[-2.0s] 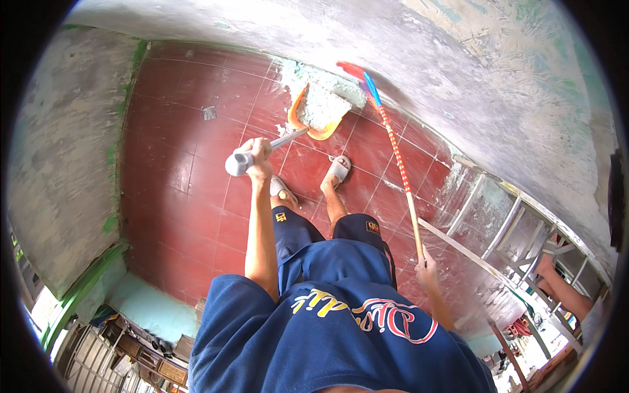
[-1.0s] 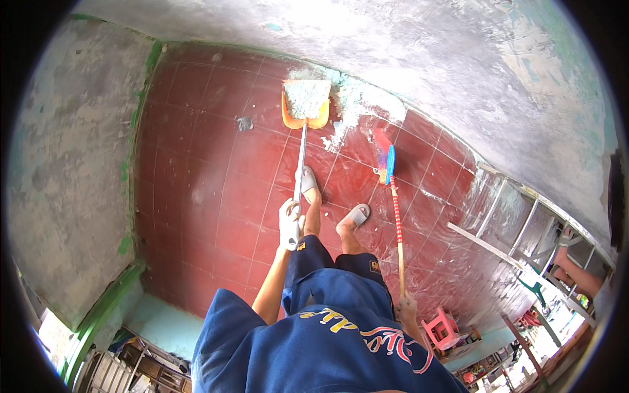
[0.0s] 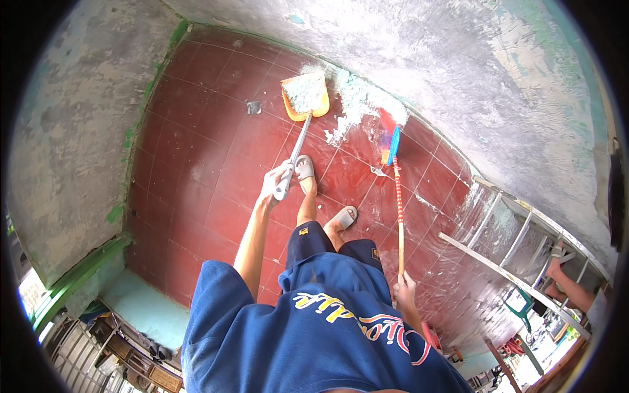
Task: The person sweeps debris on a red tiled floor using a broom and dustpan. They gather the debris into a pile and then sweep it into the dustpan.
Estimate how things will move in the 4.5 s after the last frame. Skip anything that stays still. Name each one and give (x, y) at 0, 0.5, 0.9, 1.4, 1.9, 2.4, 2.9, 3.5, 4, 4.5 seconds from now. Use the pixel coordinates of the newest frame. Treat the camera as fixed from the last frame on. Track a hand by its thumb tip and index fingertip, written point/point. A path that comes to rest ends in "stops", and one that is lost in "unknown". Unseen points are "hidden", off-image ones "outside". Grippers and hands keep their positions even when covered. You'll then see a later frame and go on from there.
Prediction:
orange dustpan with long grey handle: (306, 96) (303, 99) (312, 93) (311, 96) (294, 109) (282, 108) (296, 93) (299, 90) (274, 97) (269, 99)
broom with blue head, colorful bristles and striped handle: (399, 201) (395, 216) (392, 220) (393, 220) (390, 210) (375, 210) (361, 167) (377, 163) (373, 123) (369, 130)
left hand: (290, 169)/(293, 165) (302, 206)/(303, 214) (307, 220)/(304, 226) (294, 219)/(290, 224) (238, 197)/(232, 202) (210, 114)/(204, 117) (239, 47)/(234, 42) (249, 27)/(250, 19) (222, 42)/(222, 42) (192, 48)/(181, 47)
right hand: (399, 275)/(397, 270) (392, 281)/(391, 278) (389, 289)/(388, 283) (388, 292)/(387, 288) (382, 276)/(383, 270) (373, 283)/(375, 276) (350, 216)/(354, 212) (377, 231)/(382, 224) (396, 209)/(400, 198) (397, 219)/(401, 209)

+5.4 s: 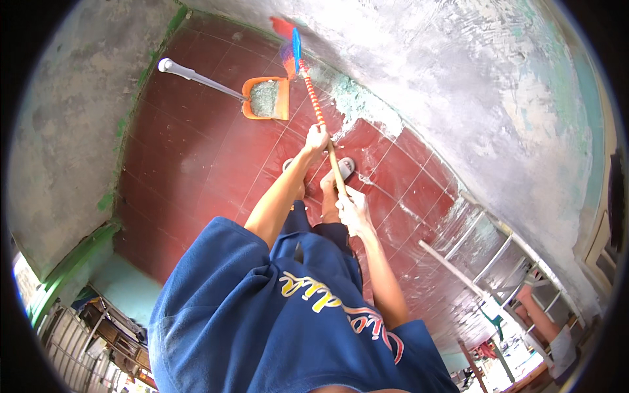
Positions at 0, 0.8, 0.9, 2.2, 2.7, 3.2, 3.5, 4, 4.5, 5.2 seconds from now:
broom with blue head, colorful bristles and striped handle: (319, 116) (346, 127) (355, 146) (381, 164) (353, 148) (329, 149) (331, 147) (323, 108) (322, 118) (346, 133)
left hand: (325, 125)/(327, 129) (351, 154)/(346, 154) (361, 179)/(356, 180) (375, 171)/(367, 170) (355, 158)/(351, 156) (334, 161)/(330, 158) (338, 161)/(334, 157) (327, 106)/(320, 110) (326, 135)/(324, 129) (355, 163)/(352, 161)
right hand: (340, 195)/(337, 195) (353, 197)/(354, 192) (360, 232)/(360, 222) (363, 199)/(363, 192) (348, 198)/(343, 194) (337, 203)/(331, 200) (341, 204)/(333, 202) (339, 157)/(338, 148) (345, 162)/(341, 158) (361, 220)/(355, 213)

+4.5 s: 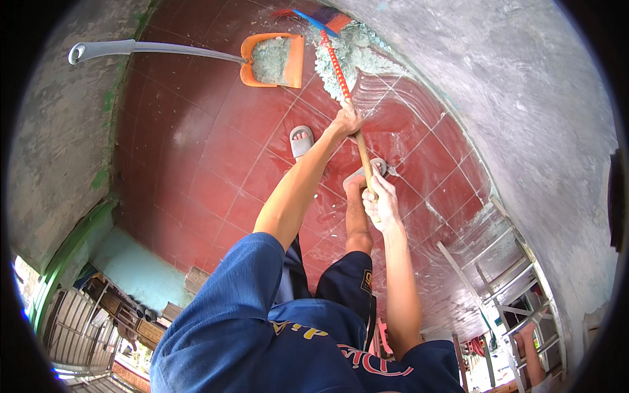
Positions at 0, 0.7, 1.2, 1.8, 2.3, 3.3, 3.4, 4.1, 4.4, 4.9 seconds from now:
broom with blue head, colorful bristles and striped handle: (348, 98) (382, 131) (392, 152) (369, 155) (405, 137) (426, 105) (427, 104) (360, 93) (340, 92) (314, 82)
left hand: (351, 120)/(350, 112) (388, 176)/(385, 172) (393, 162)/(388, 168) (353, 129)/(327, 114) (113, 15)/(115, 9) (110, 23)/(114, 34) (111, 20)/(114, 33) (110, 9)/(115, 27) (112, 8)/(116, 28) (102, 20)/(105, 36)
right hand: (374, 176)/(369, 165) (382, 264)/(376, 249) (365, 229)/(361, 220) (374, 228)/(363, 217) (410, 168)/(410, 162) (453, 140)/(455, 128) (456, 137)/(456, 124) (393, 124)/(392, 113) (379, 127)/(375, 112) (358, 118)/(344, 98)

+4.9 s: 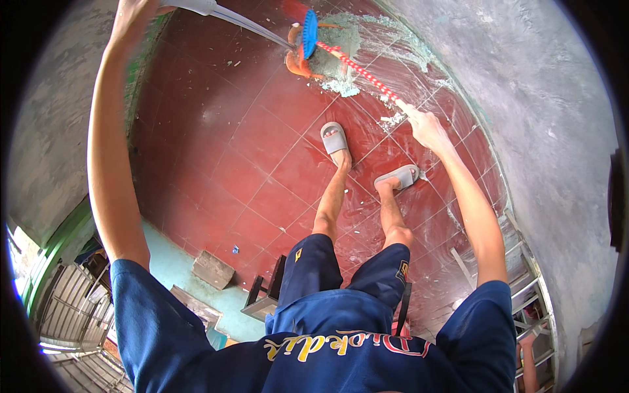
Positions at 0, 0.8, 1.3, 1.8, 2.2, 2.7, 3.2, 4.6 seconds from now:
orange dustpan with long grey handle: (309, 54) (291, 59) (288, 95) (284, 101) (254, 161) (252, 158) (258, 153) (211, 165)
broom with blue head, colorful bristles and striped handle: (374, 81) (438, 150) (445, 203) (443, 219) (417, 220) (344, 180) (397, 127) (338, 185)
left hand: outside (84, 174)/(97, 186) (213, 266)/(223, 264) (224, 267)/(232, 265) (182, 268)/(189, 264) (160, 244)/(166, 241) (166, 238)/(169, 235) (115, 274)/(122, 277)
right hand: (412, 121)/(401, 101) (447, 229)/(454, 216) (456, 271)/(459, 258) (455, 272)/(457, 260) (430, 276)/(428, 270) (374, 225)/(373, 200) (422, 161)/(423, 153) (371, 215)/(369, 206)

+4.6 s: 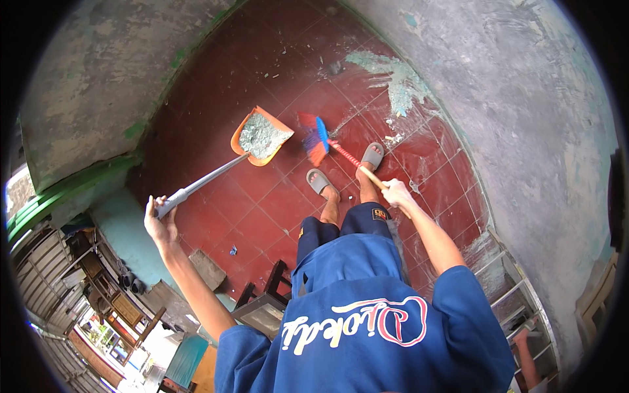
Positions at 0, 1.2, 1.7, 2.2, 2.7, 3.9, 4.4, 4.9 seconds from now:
orange dustpan with long grey handle: (259, 137) (344, 99) (345, 101) (351, 117) (351, 121) (360, 120) (355, 144) (364, 145)
broom with blue head, colorful bristles and striped handle: (360, 166) (382, 46) (422, 89) (452, 141) (403, 61) (402, 93) (429, 154) (429, 133)
left hand: (148, 198)/(154, 203) (262, 145)/(265, 151) (260, 154)/(262, 158) (264, 146)/(264, 150) (268, 159)/(266, 159) (271, 151)/(267, 154) (277, 157)/(275, 158) (265, 155)/(263, 155)
right hand: (383, 189)/(381, 186) (396, 64)/(394, 70) (437, 118)/(437, 119) (464, 168)/(466, 167) (420, 103)/(416, 93) (405, 131)/(406, 118) (415, 188)/(421, 179) (423, 160)/(426, 154)

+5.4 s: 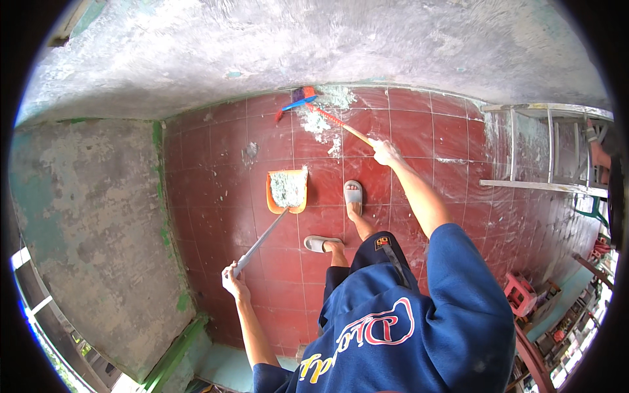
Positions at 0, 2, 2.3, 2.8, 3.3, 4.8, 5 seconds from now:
orange dustpan with long grey handle: (287, 192) (283, 194) (278, 182) (275, 180) (276, 178) (264, 181) (264, 181)
broom with blue head, colorful bristles and striped handle: (344, 125) (376, 146) (359, 143) (358, 149) (334, 123) (300, 122) (317, 110)
left hand: (230, 267)/(230, 268) (220, 230)/(219, 232) (219, 230)/(216, 231) (209, 220)/(207, 219) (200, 233)/(191, 236) (319, 324)/(315, 322) (308, 312)/(304, 308)
right hand: (379, 151)/(370, 139) (364, 171)/(366, 173) (346, 174)/(351, 172) (369, 195)/(373, 189) (371, 156)/(367, 149) (331, 118)/(329, 117) (352, 106)/(349, 106)

